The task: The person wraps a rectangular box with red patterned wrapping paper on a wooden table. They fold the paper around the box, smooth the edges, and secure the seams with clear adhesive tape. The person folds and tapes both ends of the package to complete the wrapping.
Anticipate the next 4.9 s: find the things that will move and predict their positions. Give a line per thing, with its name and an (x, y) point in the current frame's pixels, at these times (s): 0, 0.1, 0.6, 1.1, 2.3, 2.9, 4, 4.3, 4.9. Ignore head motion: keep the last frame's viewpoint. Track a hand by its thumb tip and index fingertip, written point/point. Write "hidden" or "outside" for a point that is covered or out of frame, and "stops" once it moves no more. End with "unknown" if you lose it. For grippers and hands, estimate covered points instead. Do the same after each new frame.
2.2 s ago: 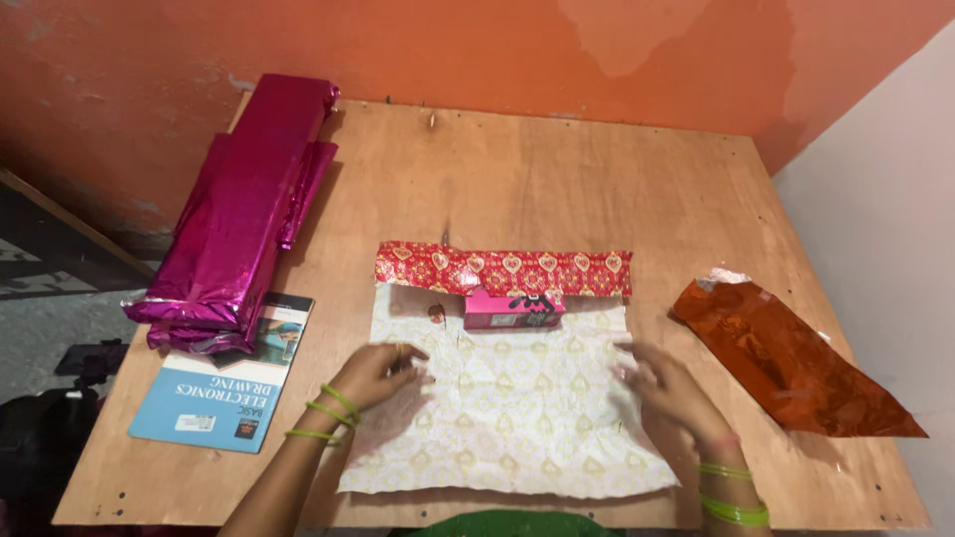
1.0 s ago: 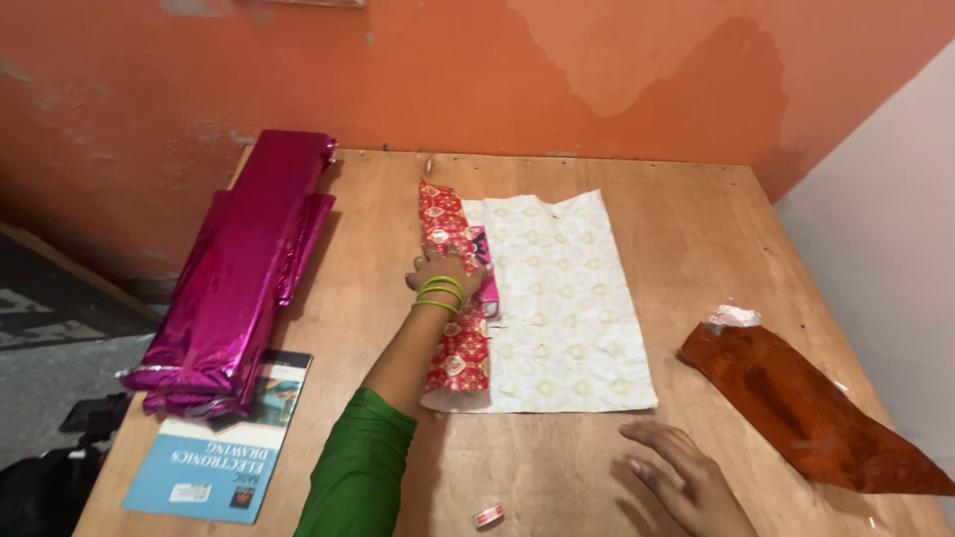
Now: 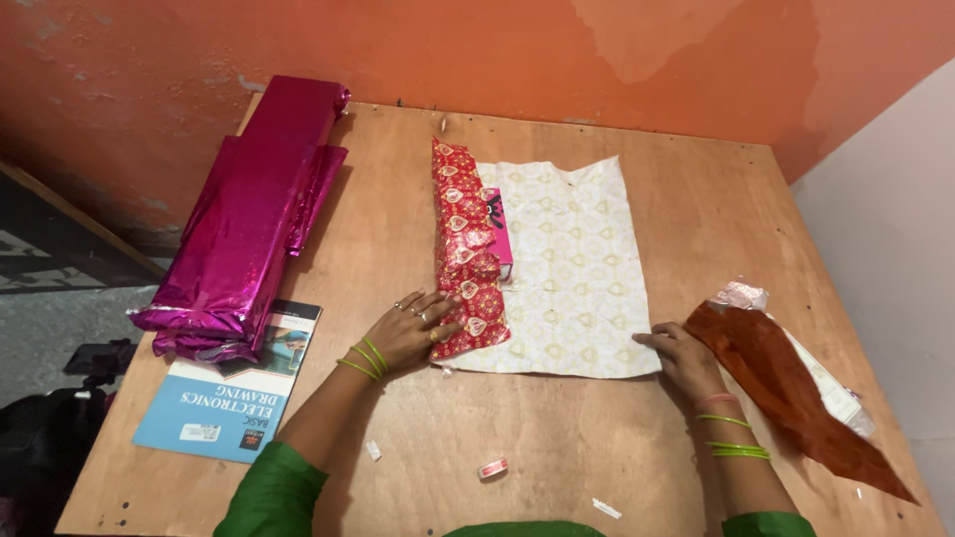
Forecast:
red patterned wrapping paper: (537, 268) (544, 264) (562, 283) (570, 305) (570, 301) (568, 288) (567, 291) (567, 292) (545, 282)
pink rectangular box: (492, 233) (492, 233) (512, 282) (521, 287) (521, 287) (521, 287) (521, 287) (528, 289) (516, 281)
left hand: (443, 346)/(457, 324) (445, 349)/(454, 329) (451, 359)/(464, 345) (468, 334)/(466, 330) (478, 310)/(468, 310) (443, 309)/(442, 305) (476, 371)/(473, 352) (451, 349)/(463, 332) (467, 311)/(468, 301)
right hand: (665, 353)/(637, 336) (672, 360)/(645, 340) (701, 368)/(695, 361) (687, 354)/(685, 353) (556, 347)/(552, 326) (494, 343)/(493, 303) (511, 363)/(512, 352) (539, 304)/(548, 281) (530, 298)/(530, 278)

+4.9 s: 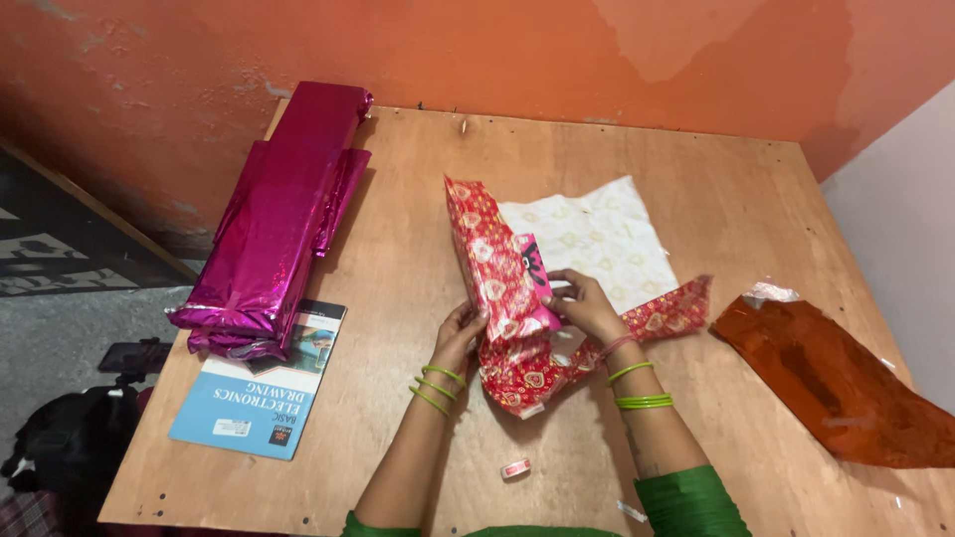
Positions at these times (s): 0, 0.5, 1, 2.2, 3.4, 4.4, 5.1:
red patterned wrapping paper: (560, 283) (557, 280) (511, 265) (579, 273) (586, 293) (585, 275) (570, 260)
pink rectangular box: (530, 283) (534, 257) (492, 243) (543, 267) stops
left hand: (482, 312)/(482, 303) (503, 309)/(492, 283) (476, 299)/(457, 282) (522, 287)/(520, 282) (506, 384)/(518, 356) (483, 321)/(484, 316) (473, 300)/(469, 299)
right hand: (545, 299)/(544, 280) (562, 305)/(568, 269) (571, 343)/(569, 341) (591, 348)/(609, 323) (553, 404)/(541, 383) (553, 304)/(543, 299) (545, 291)/(537, 289)

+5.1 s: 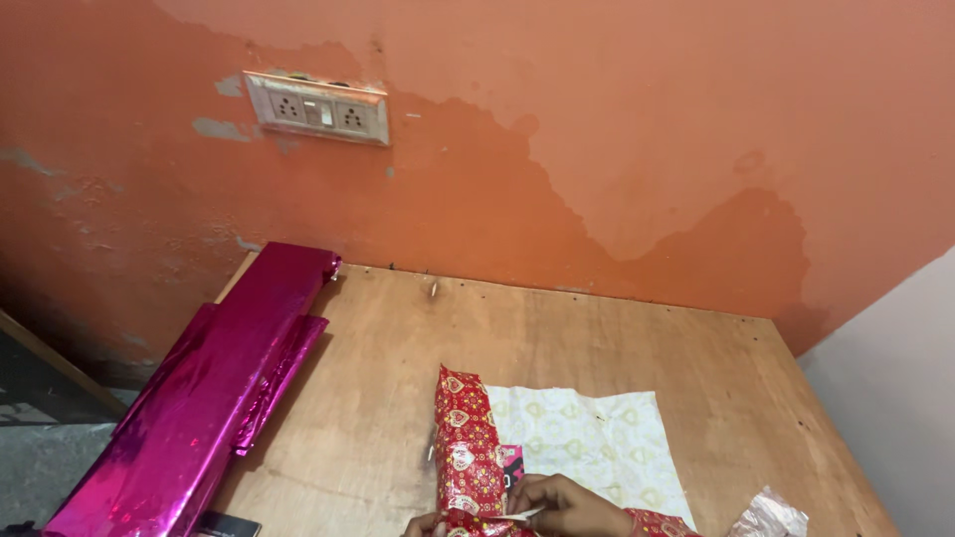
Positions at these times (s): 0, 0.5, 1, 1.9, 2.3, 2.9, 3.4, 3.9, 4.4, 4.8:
red patterned wrapping paper: (560, 465) (562, 464) (565, 481) (560, 493) (562, 476) (561, 510) (579, 535) (578, 520) outside outside
pink rectangular box: (510, 468) (510, 468) (510, 468) (510, 468) (510, 468) (510, 468) (510, 468) (539, 461) outside outside
left hand: (445, 500)/(442, 496) (442, 501)/(443, 493) (438, 489)/(437, 488) outside/(506, 529) outside/(511, 525) outside/(507, 529) outside/(511, 518) (500, 463)/(451, 410) outside/(484, 477) outside/(475, 495)
right hand: (529, 524)/(520, 521) (523, 484)/(528, 465) (527, 494)/(532, 471) (518, 414)/(508, 390) (453, 389)/(439, 390) (474, 423)/(471, 412) (505, 420)/(489, 409) (523, 398)/(517, 389) (512, 411)/(504, 404) (490, 434)/(486, 394)

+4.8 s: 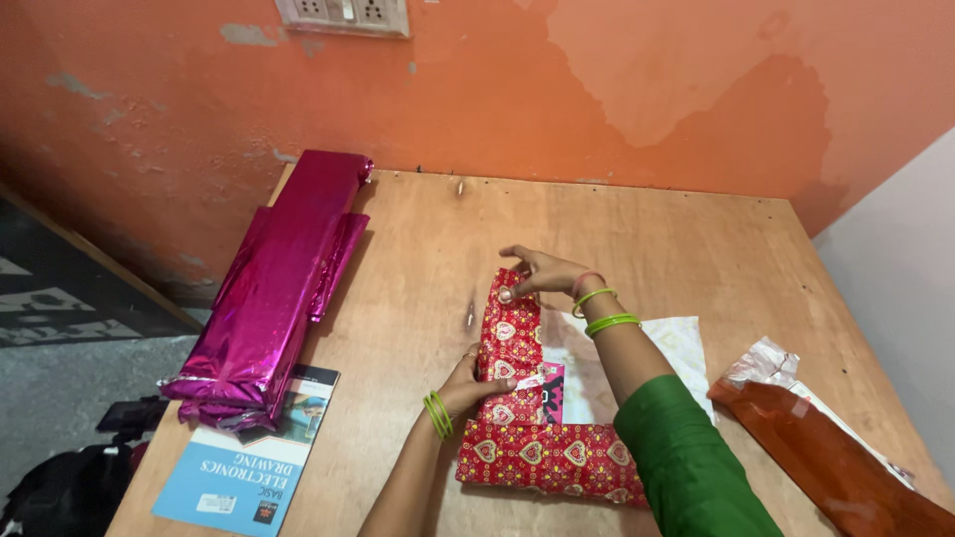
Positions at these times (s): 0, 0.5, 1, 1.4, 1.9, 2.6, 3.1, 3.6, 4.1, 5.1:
red patterned wrapping paper: (575, 403) (578, 422) (597, 450) (598, 474) (599, 499) (572, 445) (579, 442) (578, 452) (578, 469) (577, 469)
pink rectangular box: (546, 397) (548, 418) (539, 447) (543, 479) (554, 449) (523, 404) (523, 404) (524, 405) (526, 422) (528, 422)
left hand: (513, 385)/(498, 347) (502, 367)/(508, 354) (499, 360)/(507, 351) (493, 389)/(501, 366) (500, 390)/(506, 370) (486, 356)/(482, 330) (488, 369)/(498, 354) (498, 406)/(500, 363) (506, 414)/(499, 389) (506, 412)/(497, 392)
right hand: (508, 296)/(503, 267) (524, 317)/(526, 311) (503, 377)/(498, 361) (516, 405)/(509, 382) (487, 465)/(492, 429) (630, 320)/(621, 315) (632, 363)/(632, 350) (671, 363)/(668, 357) (654, 367)/(646, 350) (568, 456)/(566, 406)

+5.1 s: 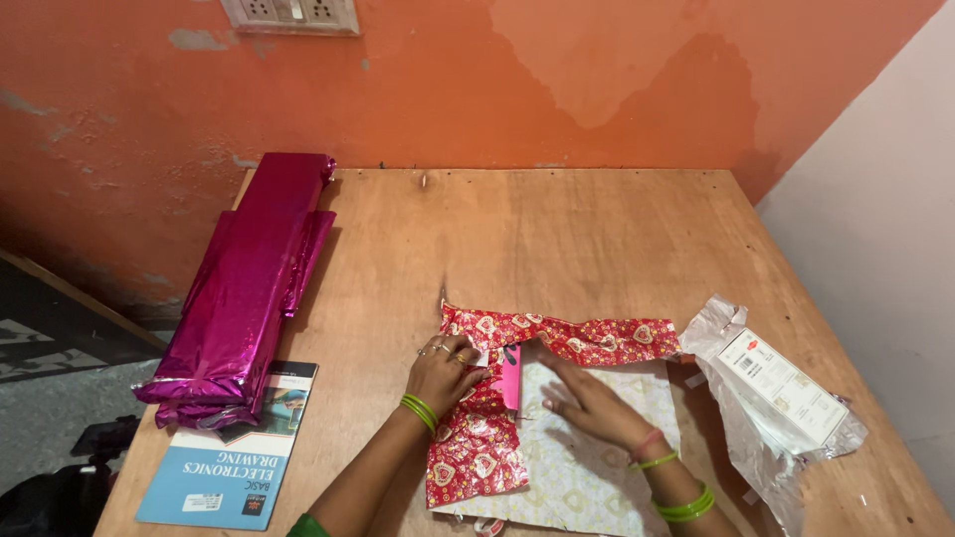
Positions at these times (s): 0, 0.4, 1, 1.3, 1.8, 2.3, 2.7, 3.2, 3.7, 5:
red patterned wrapping paper: (555, 418) (556, 396) (563, 364) (563, 364) (563, 364) (563, 364) (563, 364) (563, 364) (563, 364) (562, 374)
pink rectangular box: (506, 379) (506, 367) (511, 326) stops
small tape roll: (488, 527) (488, 527) (488, 527) (488, 527) (488, 527) (501, 488) stops
left hand: (485, 373)/(475, 356) (485, 405)/(482, 346) (464, 384)/(446, 338) (413, 464)/(399, 428) (481, 534)/(478, 499) (495, 492)/(491, 464) (489, 482)/(485, 461) (489, 502)/(474, 473) (451, 475)/(448, 451) (443, 393)/(420, 367)
right hand: (544, 405)/(540, 360) (515, 405)/(504, 367) (572, 411)/(572, 378) (590, 466)/(581, 440) outside/(554, 511) outside outside/(570, 518) (527, 498)/(526, 476) (538, 506)/(538, 475) (510, 348)/(535, 323)

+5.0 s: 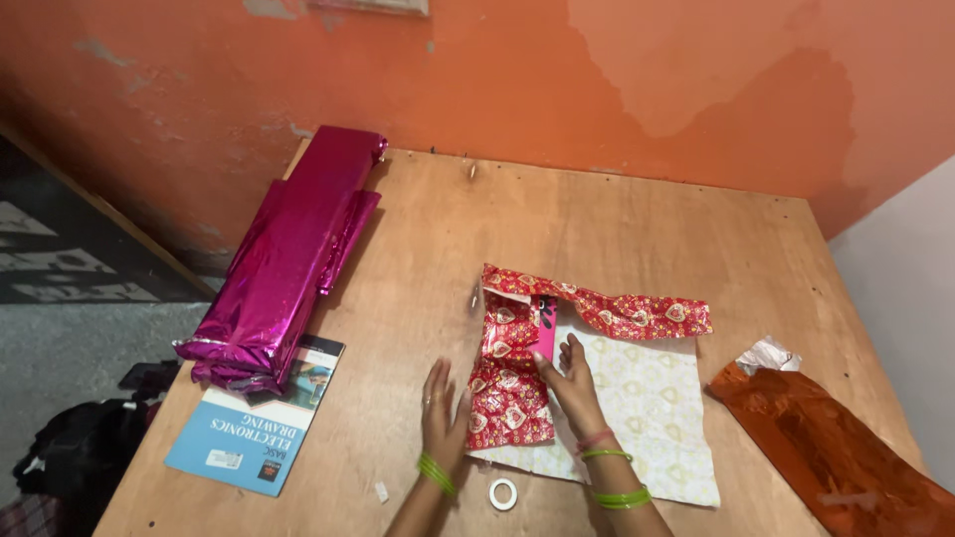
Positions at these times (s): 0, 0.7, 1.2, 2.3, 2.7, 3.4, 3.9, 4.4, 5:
red patterned wrapping paper: (589, 388) (548, 320) (554, 317) (519, 324) (524, 330) (534, 334) (536, 339) (533, 349) (534, 332)
pink rectangular box: (539, 333) (533, 325) (539, 327) (533, 352) (548, 359) (556, 353) (551, 355) (556, 371) hidden
left hand: (466, 391)/(446, 361) (491, 428)/(492, 416) (470, 285)/(427, 252) (410, 290)/(399, 272) (540, 429)/(561, 350) (536, 419)/(552, 339) (521, 425)/(541, 335) (516, 422)/(533, 354) (497, 425)/(525, 341)
right hand: (539, 354)/(569, 330) (588, 332)/(587, 304) (521, 402)/(501, 312) (582, 361)/(590, 318) (653, 365)/(657, 339) (669, 389)/(684, 367) (552, 442)/(560, 378) (586, 447)/(584, 392) (593, 417)/(581, 359)

